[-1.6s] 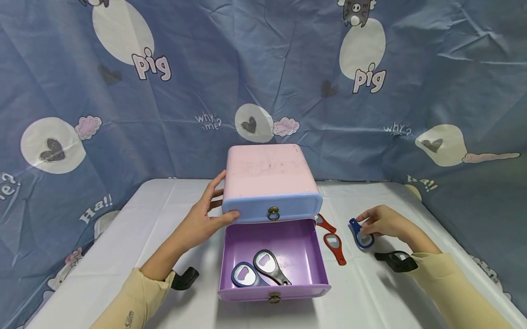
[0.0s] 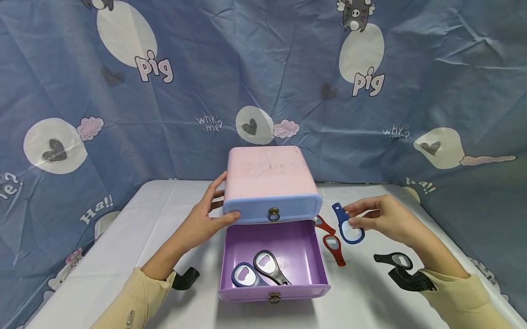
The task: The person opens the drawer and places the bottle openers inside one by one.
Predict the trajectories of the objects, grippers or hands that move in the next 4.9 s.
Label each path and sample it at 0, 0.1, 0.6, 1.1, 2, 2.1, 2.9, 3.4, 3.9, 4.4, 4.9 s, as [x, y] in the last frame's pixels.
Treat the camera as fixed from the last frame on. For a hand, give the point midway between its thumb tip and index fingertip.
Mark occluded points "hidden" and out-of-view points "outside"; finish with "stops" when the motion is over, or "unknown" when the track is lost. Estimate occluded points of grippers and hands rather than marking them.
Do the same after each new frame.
blue bottle opener: [348, 225] [347, 226] [340, 232] [330, 240] [306, 254] [303, 254] [295, 259] [291, 266] stops
right hand: [340, 217] [339, 218] [331, 224] [321, 232] [295, 245] [293, 246] [282, 253] [283, 251] [284, 258] [279, 301] [273, 327]

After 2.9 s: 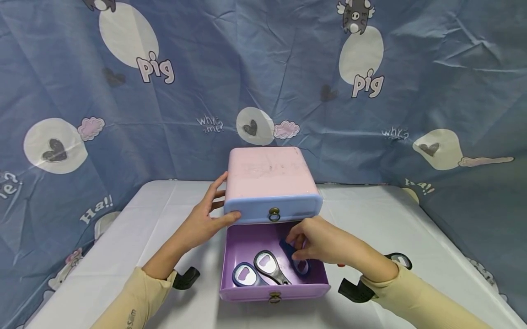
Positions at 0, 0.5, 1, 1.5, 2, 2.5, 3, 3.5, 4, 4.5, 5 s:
right hand: [283, 253] [284, 251] [285, 257] [281, 301] [274, 327] [272, 328] [266, 328] [266, 325] [279, 314] [275, 314] [268, 305]

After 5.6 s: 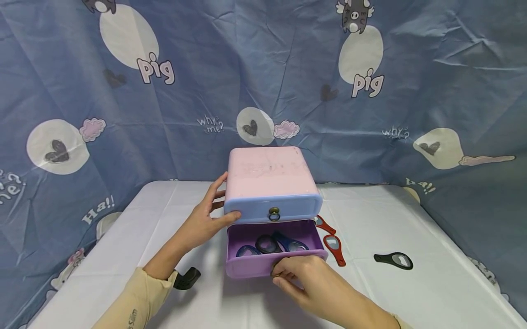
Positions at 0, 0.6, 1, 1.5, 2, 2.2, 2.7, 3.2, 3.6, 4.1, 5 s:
purple middle drawer with ring pull: [275, 250] [274, 244] [274, 238] [273, 233] stops
right hand: [267, 280] [267, 265] [266, 255] [264, 246] [263, 244] [265, 243] [267, 249] [269, 263] [268, 268] stops

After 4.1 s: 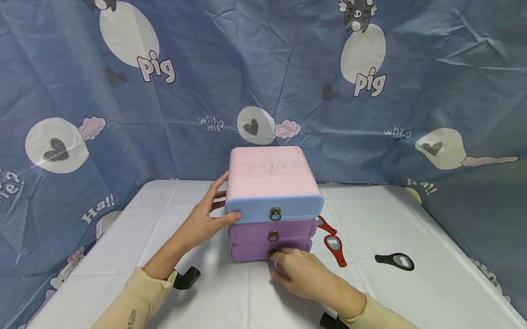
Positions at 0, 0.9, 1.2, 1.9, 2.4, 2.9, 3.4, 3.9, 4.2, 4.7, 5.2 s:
purple bottom drawer with ring pull: [271, 251] [272, 254] [272, 259] [275, 273] [275, 278] stops
right hand: [268, 269] [270, 270] [271, 278] [276, 311] [274, 325] outside [285, 312] [309, 260] [319, 240] [331, 235] [331, 242]

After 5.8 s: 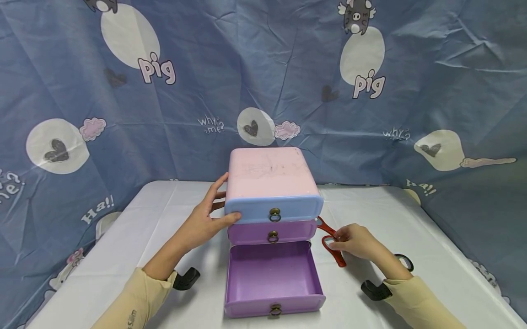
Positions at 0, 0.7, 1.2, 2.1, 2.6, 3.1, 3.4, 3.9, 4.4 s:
red bottle opener: [333, 249] [333, 253] [335, 259] [338, 255] [329, 257] [307, 262] [293, 263] [274, 267] [261, 274]
right hand: [326, 243] [324, 248] [326, 252] [330, 248] [320, 249] [298, 252] [284, 253] [264, 260] [251, 268]

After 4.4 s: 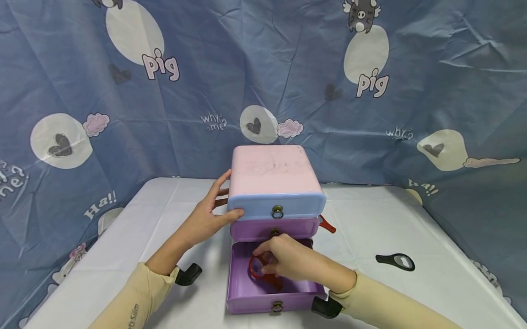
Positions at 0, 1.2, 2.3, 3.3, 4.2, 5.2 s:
red bottle opener: [263, 271] [251, 283] stops
right hand: [253, 265] [244, 274] [278, 236] [327, 191] [323, 197] [314, 210]

